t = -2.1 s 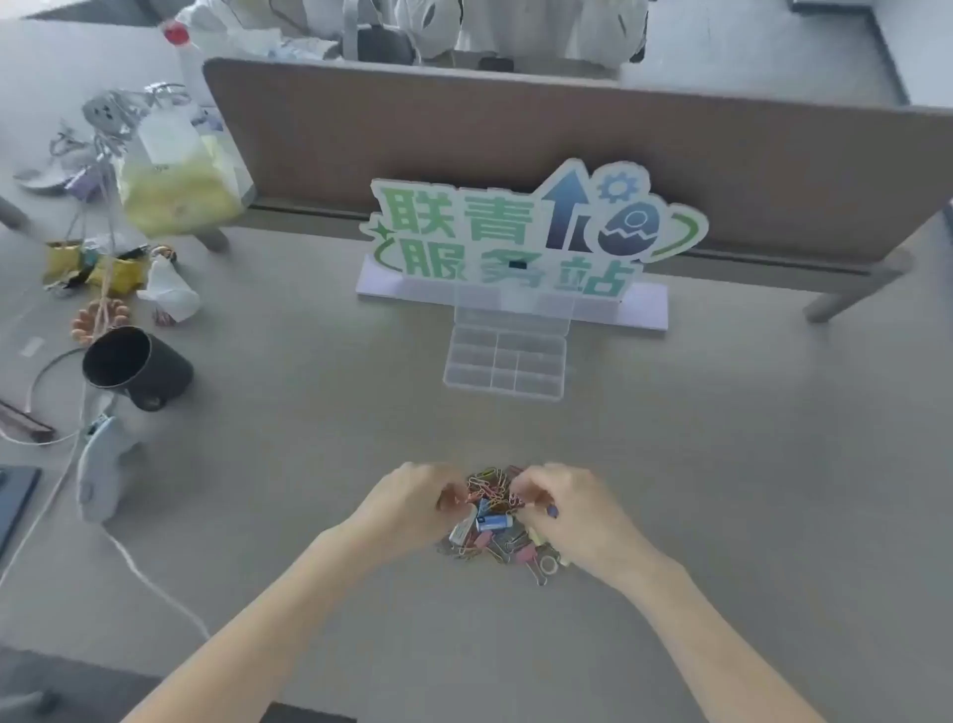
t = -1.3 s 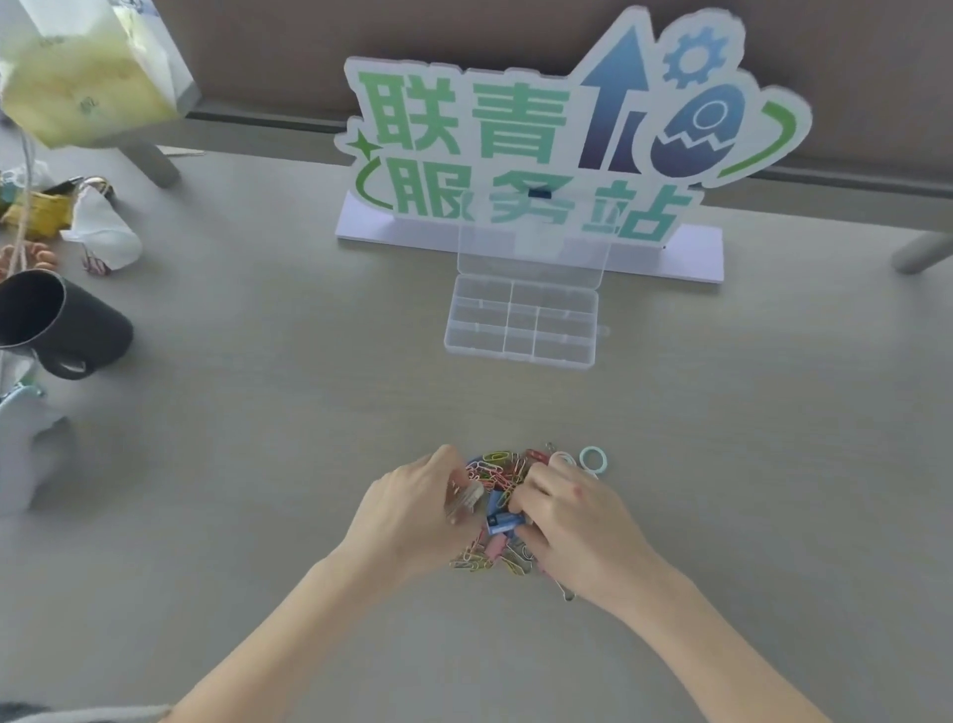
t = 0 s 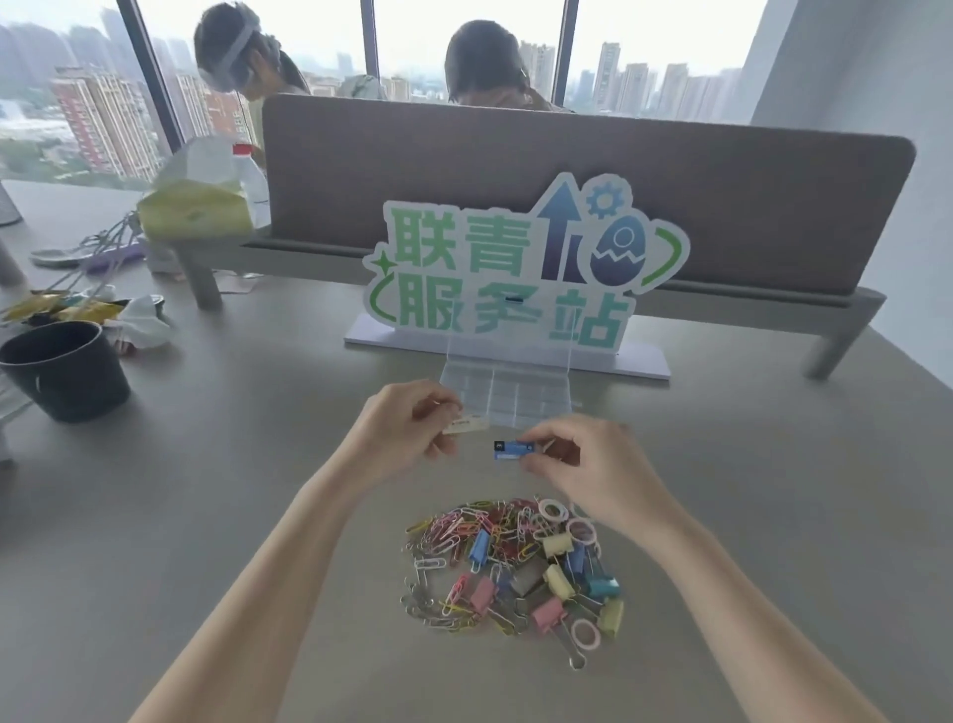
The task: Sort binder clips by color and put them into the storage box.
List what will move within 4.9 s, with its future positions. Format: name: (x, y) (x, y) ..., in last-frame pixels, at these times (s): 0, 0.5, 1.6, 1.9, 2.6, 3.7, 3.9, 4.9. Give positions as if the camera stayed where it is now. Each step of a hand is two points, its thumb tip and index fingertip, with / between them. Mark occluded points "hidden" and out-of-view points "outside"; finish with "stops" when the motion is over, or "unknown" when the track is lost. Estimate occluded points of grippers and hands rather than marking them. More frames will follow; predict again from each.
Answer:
small blue rectangular eraser: (514, 449) (505, 369) (468, 363) (467, 362) (477, 366) (485, 387) stops
small white rectangular eraser: (465, 425) (456, 362) (461, 369) (462, 369) (476, 379) (484, 397) stops
left hand: (451, 409)/(462, 413) (438, 366)/(448, 366) (445, 367)/(449, 361) (449, 361)/(456, 363) (459, 378)/(462, 378) (528, 503)/(534, 501) (543, 567)/(557, 553) (579, 581)/(550, 571)
right hand: (520, 461)/(515, 443) (520, 366)/(513, 368) (485, 368)/(478, 371) (484, 369)/(480, 369) (497, 372)/(494, 380) (586, 514)/(578, 507) (582, 595)/(604, 573) (604, 569)/(601, 556)

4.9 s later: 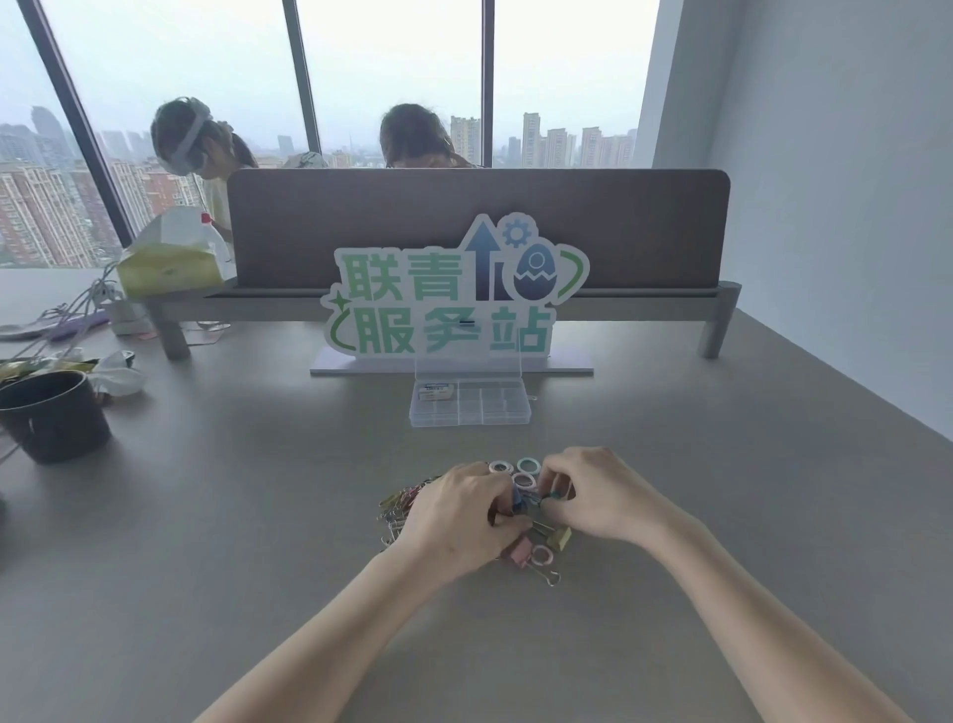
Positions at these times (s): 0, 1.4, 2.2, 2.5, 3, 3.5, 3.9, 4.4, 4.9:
yellow binder clip: hidden (501, 499) (446, 388) hidden hidden hidden (463, 388) stops
teal binder clip: hidden (567, 477) (523, 400) (512, 369) (508, 381) stops
left hand: (522, 516)/(499, 512) (482, 508)/(489, 503) (451, 395)/(452, 385) (459, 370)/(461, 365) (467, 385)/(473, 379) (466, 385)/(469, 387) (459, 375)/(464, 380) (494, 495)/(508, 494) (482, 505)/(496, 504)
right hand: (542, 506)/(540, 498) (551, 489)/(547, 490) (525, 407)/(522, 400) (514, 373)/(509, 371) (507, 386)/(504, 383) (508, 387)/(510, 388) (517, 376)/(518, 380) (525, 470)/(529, 470) (558, 556)/(560, 526)

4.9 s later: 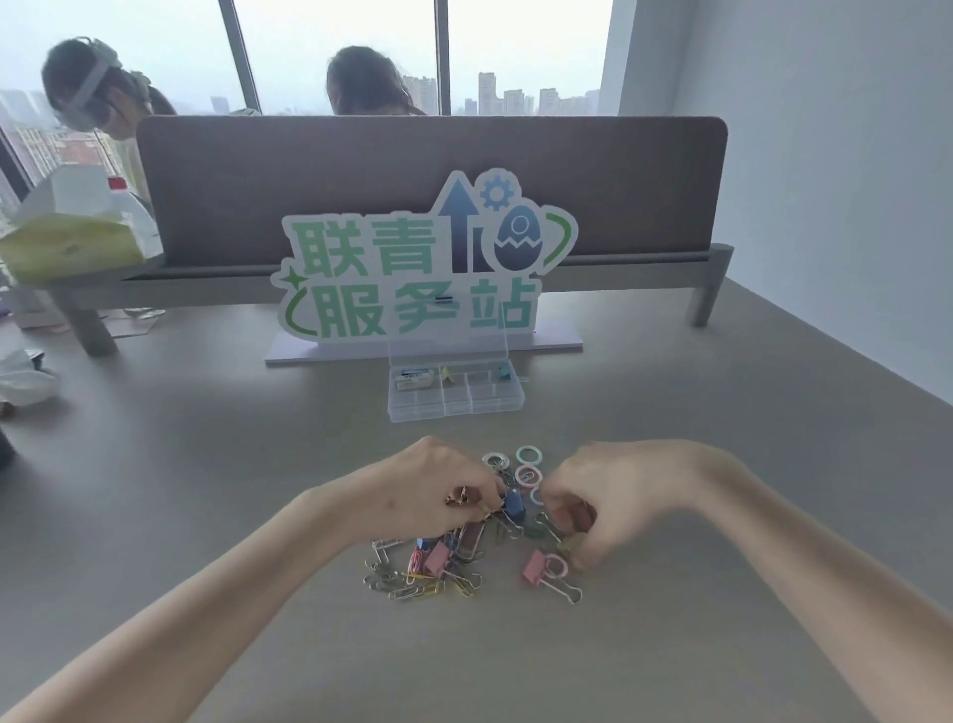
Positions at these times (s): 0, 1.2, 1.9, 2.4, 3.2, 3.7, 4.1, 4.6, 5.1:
yellow binder clip: hidden (472, 438) (447, 376) hidden hidden (464, 374) (453, 376) stops
yellow binder clip: hidden (551, 412) (506, 360) (504, 360) (504, 363) (504, 367) (495, 371) stops
blue binder clip: (514, 505) (514, 505) (514, 505) (514, 505) (514, 505) (514, 505) (514, 505) (509, 503) (510, 485)
left hand: (480, 511)/(497, 509) (473, 434)/(477, 429) (447, 367)/(450, 366) (451, 365)/(455, 365) (454, 367)/(458, 368) (454, 371)/(456, 370) (459, 439)/(468, 438) (436, 579)/(440, 563) (434, 564)/(437, 557)
right hand: (573, 566)/(571, 530) (554, 421)/(547, 410) (501, 364)/(494, 364) (493, 366)/(488, 363) (491, 366)/(489, 365) (494, 368)/(489, 361) (505, 422)/(497, 418) (507, 508)/(496, 491) (512, 494)/(503, 488)

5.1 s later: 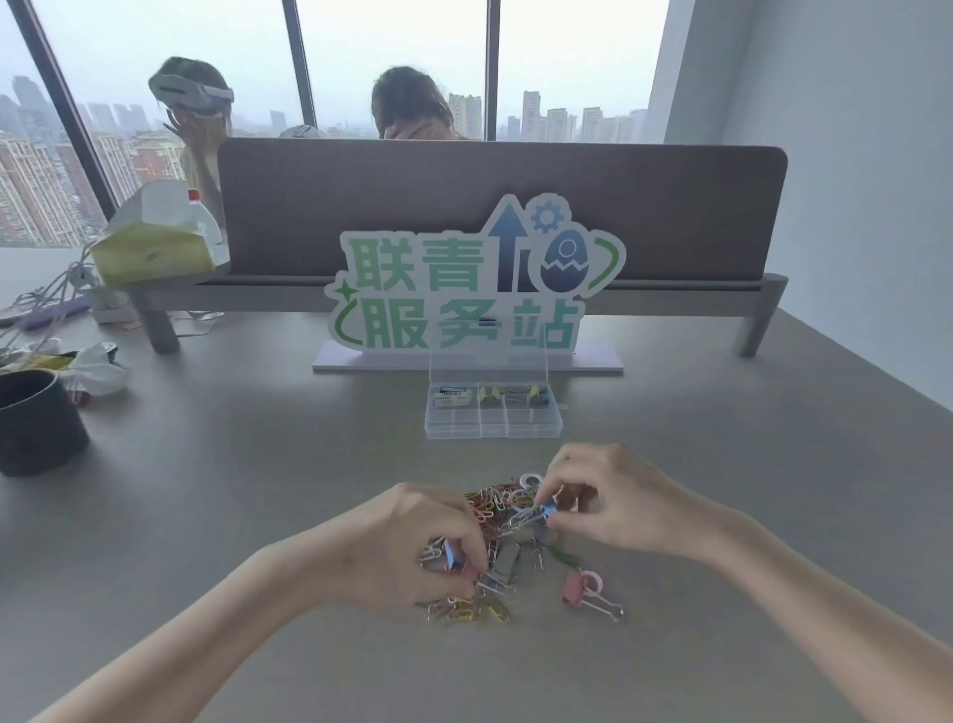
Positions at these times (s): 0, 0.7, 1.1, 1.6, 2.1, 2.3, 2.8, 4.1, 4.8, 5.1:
pink binder clip: (471, 574) (471, 400) hidden hidden hidden hidden (514, 404) (514, 404) (514, 404) hidden
blue binder clip: (548, 510) (558, 401) (541, 400) (541, 402) (544, 404) (545, 405) (548, 408) (548, 408) (548, 408) hidden
blue binder clip: (453, 555) (453, 555) (453, 555) (453, 555) (453, 555) (453, 555) (453, 555) (429, 517) (472, 382) hidden
pink binder clip: (573, 589) (573, 589) (573, 589) (573, 589) (573, 589) (573, 589) (573, 589) (577, 548) (566, 393) (553, 397)
left hand: (472, 584)/(476, 577) (483, 410)/(485, 405) (506, 398)/(507, 394) (514, 399)/(519, 396) (514, 399)/(513, 410) (513, 400)/(510, 411) (497, 402)/(494, 413) (441, 531)/(451, 534) (483, 387)/(488, 386) (502, 394)/(509, 392)
right hand: (550, 519)/(542, 512) (562, 405)/(555, 401) (551, 403)/(543, 396) (553, 404)/(546, 402) (552, 403)/(549, 404) (551, 404)/(550, 406) (554, 391)/(552, 397) (561, 549)/(549, 551) (564, 400)/(558, 396) (549, 403)/(542, 399)

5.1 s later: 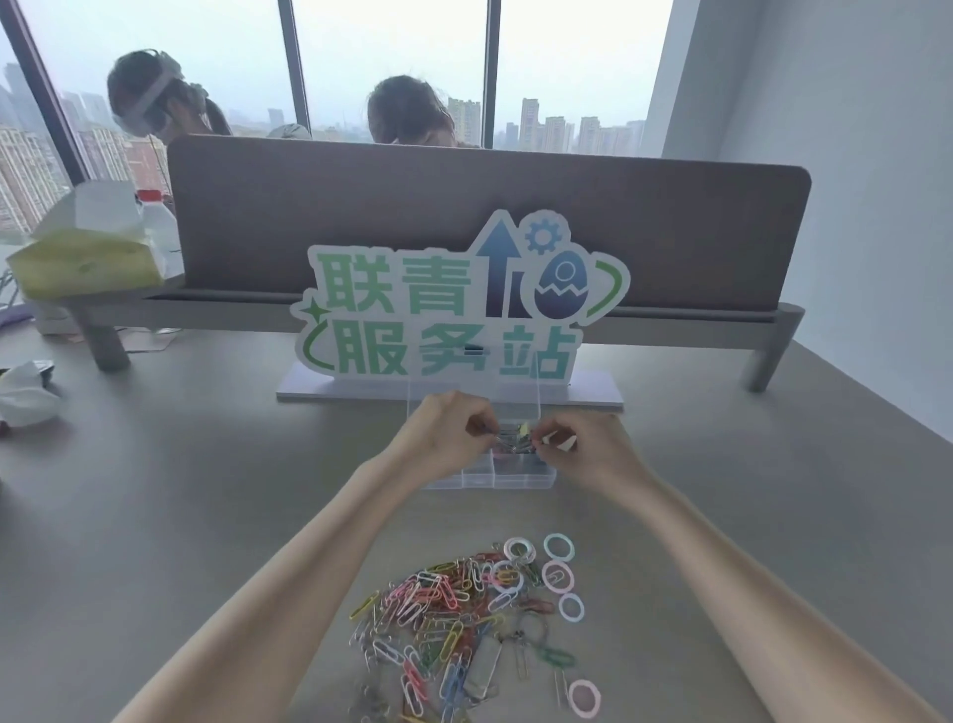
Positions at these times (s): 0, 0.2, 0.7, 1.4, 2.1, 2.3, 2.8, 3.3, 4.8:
pink binder clip: (545, 440) (545, 441) hidden hidden hidden hidden hidden (532, 458) (532, 458)
silver USB drive: (482, 668) (482, 668) (482, 668) (482, 668) (482, 668) (482, 668) (482, 668) (482, 668) (508, 535)
left hand: (488, 438)/(496, 435) (494, 445)/(500, 444) (494, 439)/(503, 439) (497, 442)/(503, 438) (504, 442)/(513, 448) (503, 443)/(509, 447) (500, 443)/(504, 447) (446, 472)/(449, 473) (435, 481)/(448, 482)
right hand: (541, 448)/(533, 443) (540, 449)/(534, 444) (536, 446)/(529, 440) (530, 451)/(536, 433) (533, 447)/(526, 446) (532, 448)/(526, 447) (533, 449)/(526, 448) (497, 631)/(480, 614) (509, 559)/(518, 536)

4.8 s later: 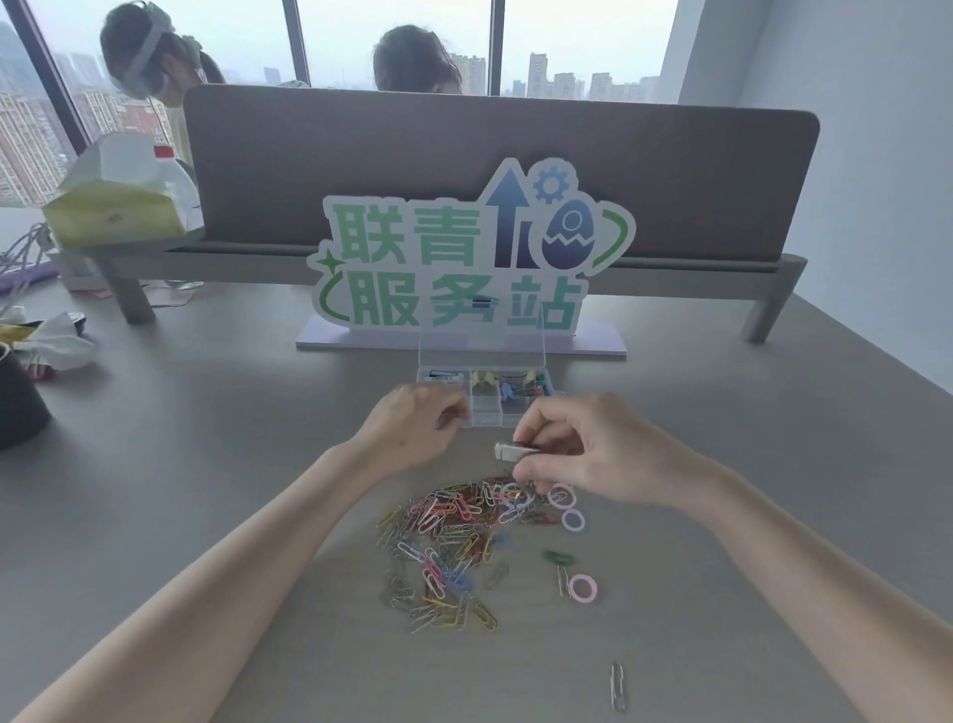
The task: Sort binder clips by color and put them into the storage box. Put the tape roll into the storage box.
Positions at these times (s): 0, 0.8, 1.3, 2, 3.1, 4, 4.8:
silver USB drive: (517, 453) (523, 382) (518, 404) hidden hidden hidden hidden
mint green tape roll: (563, 473) (563, 473) (563, 473) (563, 473) hidden (589, 470) (572, 460)
pink tape roll: (561, 496) (561, 496) (561, 496) (561, 496) (564, 476) (575, 471) (572, 455)
pale lilac tape roll: (515, 496) (515, 496) (515, 496) (515, 496) (513, 498) (511, 493) (505, 455)
left hand: (448, 417)/(460, 419) (452, 413)/(451, 423) (451, 411)/(449, 420) (481, 402)/(483, 403) (508, 493)/(509, 498) (500, 484)/(518, 496) (511, 468)/(510, 470)
right hand: (518, 471)/(526, 453) (524, 394)/(521, 388) (514, 408)/(512, 404) (554, 455)/(546, 453) (559, 464)/(572, 466) (588, 480)/(579, 475) (575, 460)/(581, 466)

